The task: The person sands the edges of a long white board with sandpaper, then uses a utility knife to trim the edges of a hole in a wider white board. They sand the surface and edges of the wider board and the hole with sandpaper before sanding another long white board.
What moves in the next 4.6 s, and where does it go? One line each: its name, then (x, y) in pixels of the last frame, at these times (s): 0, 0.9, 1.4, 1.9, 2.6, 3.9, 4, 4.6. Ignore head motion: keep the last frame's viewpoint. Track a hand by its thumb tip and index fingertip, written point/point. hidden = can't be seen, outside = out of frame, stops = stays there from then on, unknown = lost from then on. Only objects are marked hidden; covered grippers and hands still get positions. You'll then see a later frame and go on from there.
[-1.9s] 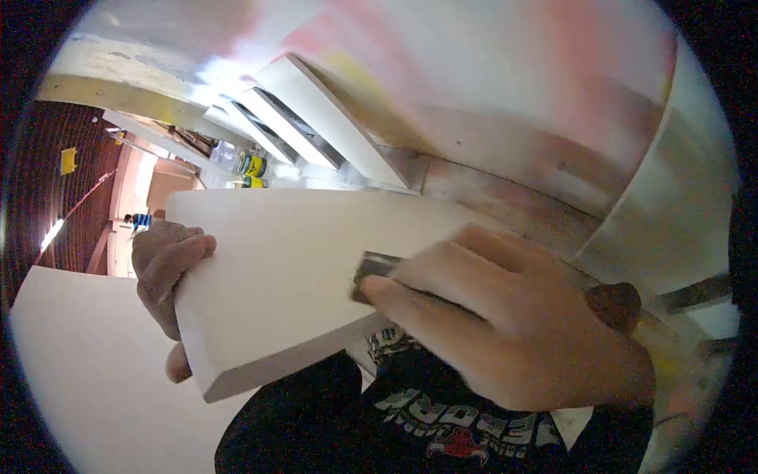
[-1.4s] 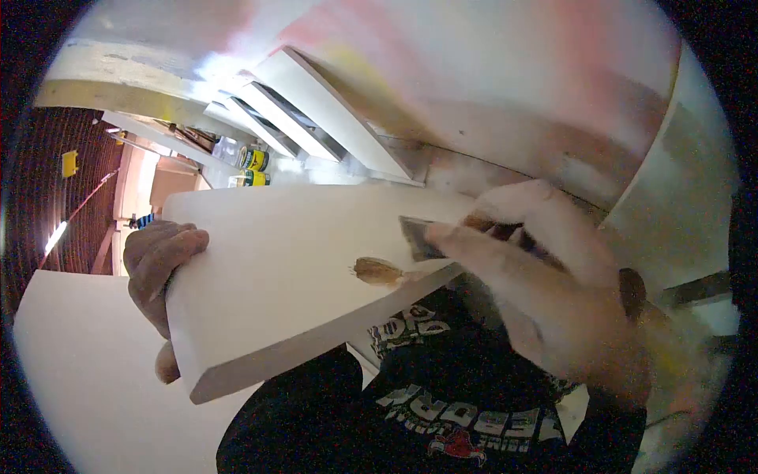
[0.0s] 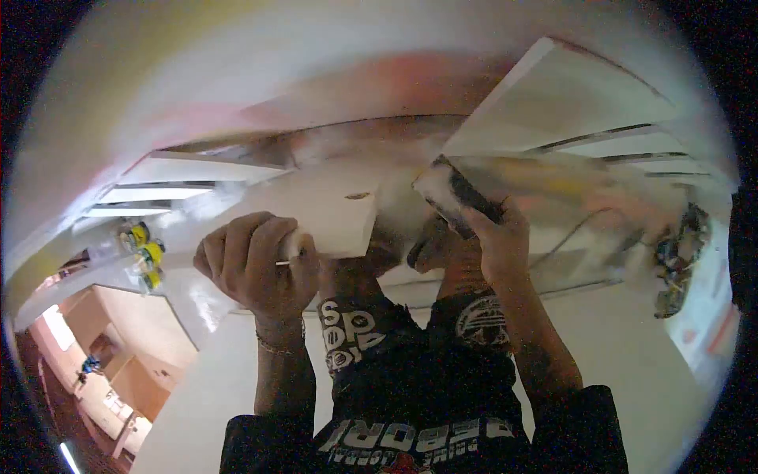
white board with round hole: (310, 211) (294, 272) (339, 257) (302, 230) (306, 269) (298, 259) (299, 261) (291, 246)
dark sandpaper piece: (456, 196) (330, 237) (360, 226) (343, 202) (344, 236) (347, 244) stops
left hand: (300, 225)/(287, 222) (336, 292)/(284, 296) (395, 274)/(323, 289) (354, 259)/(288, 273) (370, 298)/(297, 298) (354, 277)/(289, 295) (357, 282)/(290, 299) (354, 277)/(280, 294)
right hand: (468, 211)/(474, 195) (375, 254)/(329, 230) (423, 243)/(366, 219) (404, 213)/(340, 185) (416, 245)/(350, 230) (414, 254)/(351, 239) (406, 258)/(356, 240) (420, 262)/(356, 247)

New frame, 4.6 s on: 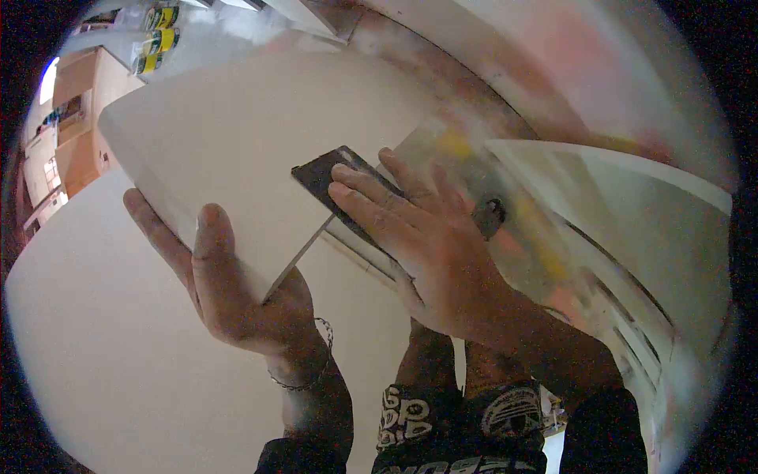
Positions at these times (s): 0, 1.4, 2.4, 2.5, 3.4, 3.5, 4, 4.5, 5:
white board with round hole: (255, 142) (211, 108) (169, 91) (183, 103) (262, 95) (247, 86) (229, 110) (204, 136) (205, 146)
dark sandpaper piece: (332, 178) (342, 146) (305, 117) (298, 143) (346, 150) (342, 127) (306, 151) (279, 164) (319, 146)
left hand: (302, 240)/(202, 195) (254, 168)/(193, 139) (193, 155)/(162, 127) (219, 168)/(174, 142) (276, 187)/(188, 171) (259, 161)/(188, 145) (235, 181)/(167, 173) (220, 200)/(160, 191) (210, 211)/(140, 200)
right hand: (389, 255)/(337, 190) (407, 208)/(358, 153) (360, 175)/(310, 117) (365, 200)/(304, 143) (420, 231)/(361, 162) (393, 199)/(345, 133) (359, 230)/(302, 162) (349, 235)/(289, 174) (361, 211)/(334, 150)

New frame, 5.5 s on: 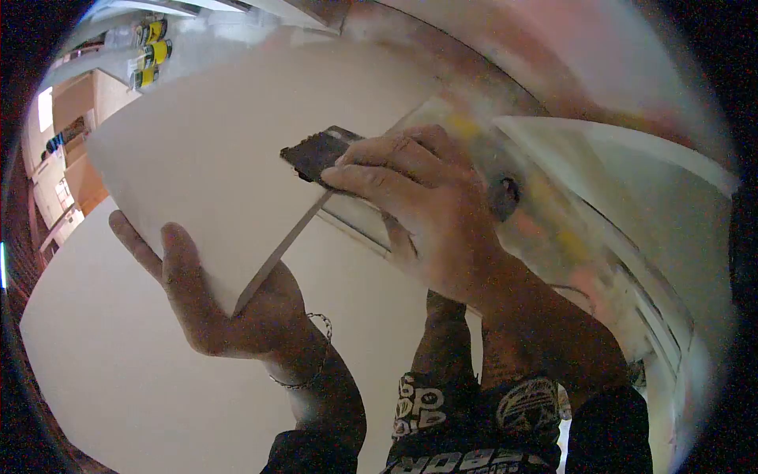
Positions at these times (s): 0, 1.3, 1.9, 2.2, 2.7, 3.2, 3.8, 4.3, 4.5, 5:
white board with round hole: (239, 145) (281, 230) (265, 237) (260, 238) (252, 225) (260, 235) (253, 231) (252, 243) (252, 248) (257, 267)
dark sandpaper piece: (322, 154) (376, 194) (343, 207) (348, 202) (332, 214) (454, 188) (432, 210) (361, 215) (356, 221) (354, 240)
left hand: (237, 218)/(172, 215) (284, 290)/(247, 296) (285, 283)/(234, 299) (294, 285)/(231, 296) (275, 280)/(227, 288) (272, 293)/(236, 296) (254, 286)/(223, 285) (263, 294)/(223, 294) (279, 284)/(223, 301) (271, 304)/(235, 315)
right hand: (380, 209)/(341, 176) (421, 240)/(382, 213) (398, 241)/(355, 227) (386, 244)/(355, 224) (372, 258)/(340, 246) (440, 192)/(441, 161) (430, 218)/(430, 193) (376, 246)/(352, 238) (368, 264)/(347, 251) (369, 275)/(351, 266)

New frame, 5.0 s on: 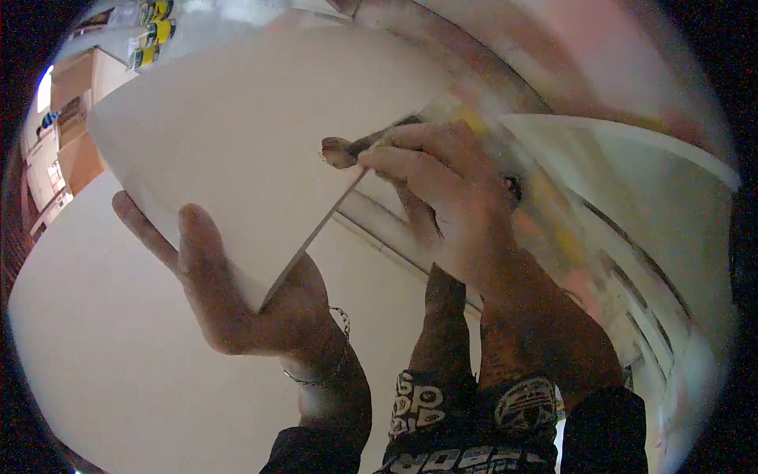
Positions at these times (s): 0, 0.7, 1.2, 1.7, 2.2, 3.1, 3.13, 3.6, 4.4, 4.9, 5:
white board with round hole: (251, 130) (274, 151) (284, 165) (287, 163) (259, 144) (244, 96) (244, 92) (252, 95) (267, 88) (265, 93) (256, 94)
dark sandpaper piece: (381, 135) (390, 167) (402, 164) (406, 161) (371, 157) (371, 117) (380, 118) (387, 119) (408, 113) (399, 114) (388, 123)
left hand: (260, 205)/(202, 193) (307, 216)/(224, 206) (321, 220)/(246, 225) (299, 224)/(241, 226) (286, 211)/(215, 212) (294, 168)/(194, 159) (299, 166)/(198, 156) (293, 164)/(203, 155) (313, 155)/(223, 145) (310, 160)/(221, 146) (298, 159)/(216, 145)
right hand: (395, 189)/(377, 165) (400, 220)/(385, 195) (418, 211)/(402, 186) (415, 208)/(399, 183) (388, 202)/(369, 178) (395, 167)/(374, 131) (397, 174)/(375, 137) (403, 179)/(367, 143) (419, 177)/(400, 140) (411, 166)/(389, 127) (398, 189)/(370, 148)

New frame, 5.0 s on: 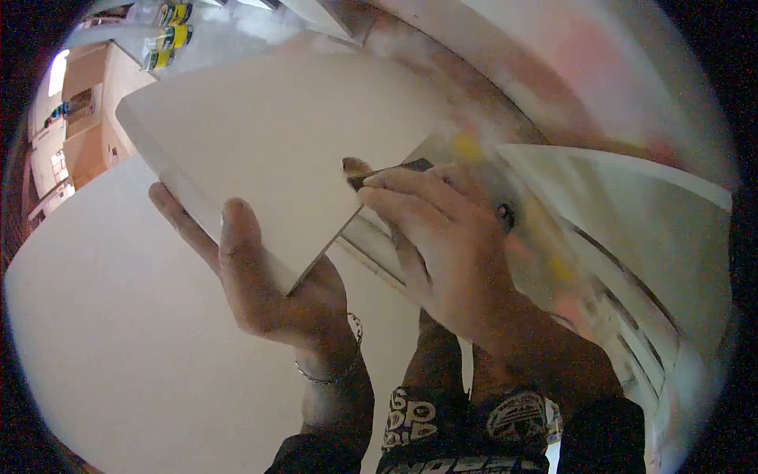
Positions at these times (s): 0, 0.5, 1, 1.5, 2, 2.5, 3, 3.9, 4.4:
white board with round hole: (275, 142) (277, 156) (268, 154) (258, 146) (243, 140) (240, 139) (243, 144) (236, 151) (221, 146)
dark sandpaper piece: (391, 171) (392, 186) (394, 173) (399, 166) (360, 148) (353, 160) (357, 167) (346, 172) (334, 161)
left hand: (311, 206)/(237, 188) (293, 225)/(239, 203) (303, 221)/(228, 211) (281, 211)/(222, 195) (249, 205)/(195, 194) (246, 206)/(200, 190) (260, 203)/(200, 196) (248, 209)/(195, 202) (222, 209)/(184, 195)
right hand: (396, 231)/(374, 195) (395, 246)/(373, 213) (394, 233)/(373, 203) (392, 221)/(366, 190) (387, 193)/(372, 156) (346, 222)/(330, 196) (361, 222)/(329, 195) (345, 230)/(323, 200) (332, 217)/(313, 189)

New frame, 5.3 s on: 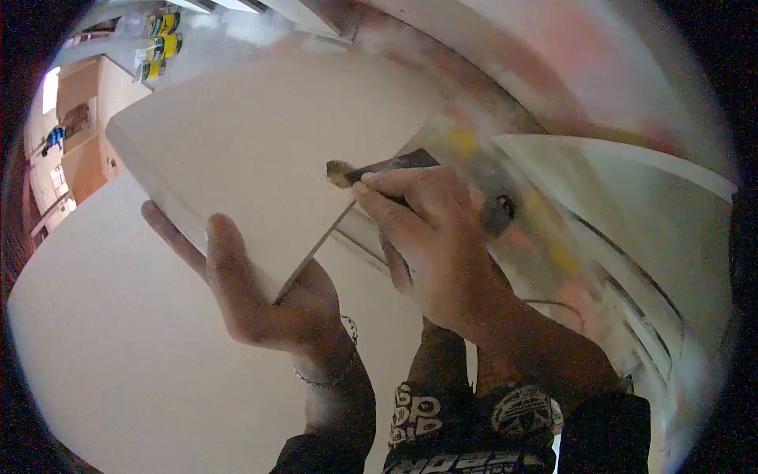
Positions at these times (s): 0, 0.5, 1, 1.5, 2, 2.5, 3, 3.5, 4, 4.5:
white board with round hole: (263, 145) (269, 146) (301, 155) (327, 157) (338, 144) (402, 106) (358, 40) outside outside outside
dark sandpaper piece: (393, 164) (391, 168) (417, 172) (434, 167) (477, 192) (511, 215) (487, 212) (539, 167) (444, 76) (460, 78)
left hand: (278, 211)/(218, 206) (279, 210)/(228, 203) (299, 224)/(256, 219) (330, 226)/(277, 222) (313, 225)/(286, 198) (372, 218)/(295, 199) (320, 150)/(233, 85) (328, 93)/(270, 10) (366, 75)/(245, 15) (368, 91)/(277, 30)
right hand: (385, 228)/(365, 196) (395, 229)/(364, 199) (419, 229)/(402, 205) (442, 221)/(421, 188) (488, 224)/(467, 149) (519, 198)/(517, 152) (504, 193)/(493, 161) (522, 170)/(518, 136) (447, 125)/(436, 82) (457, 121)/(446, 89)

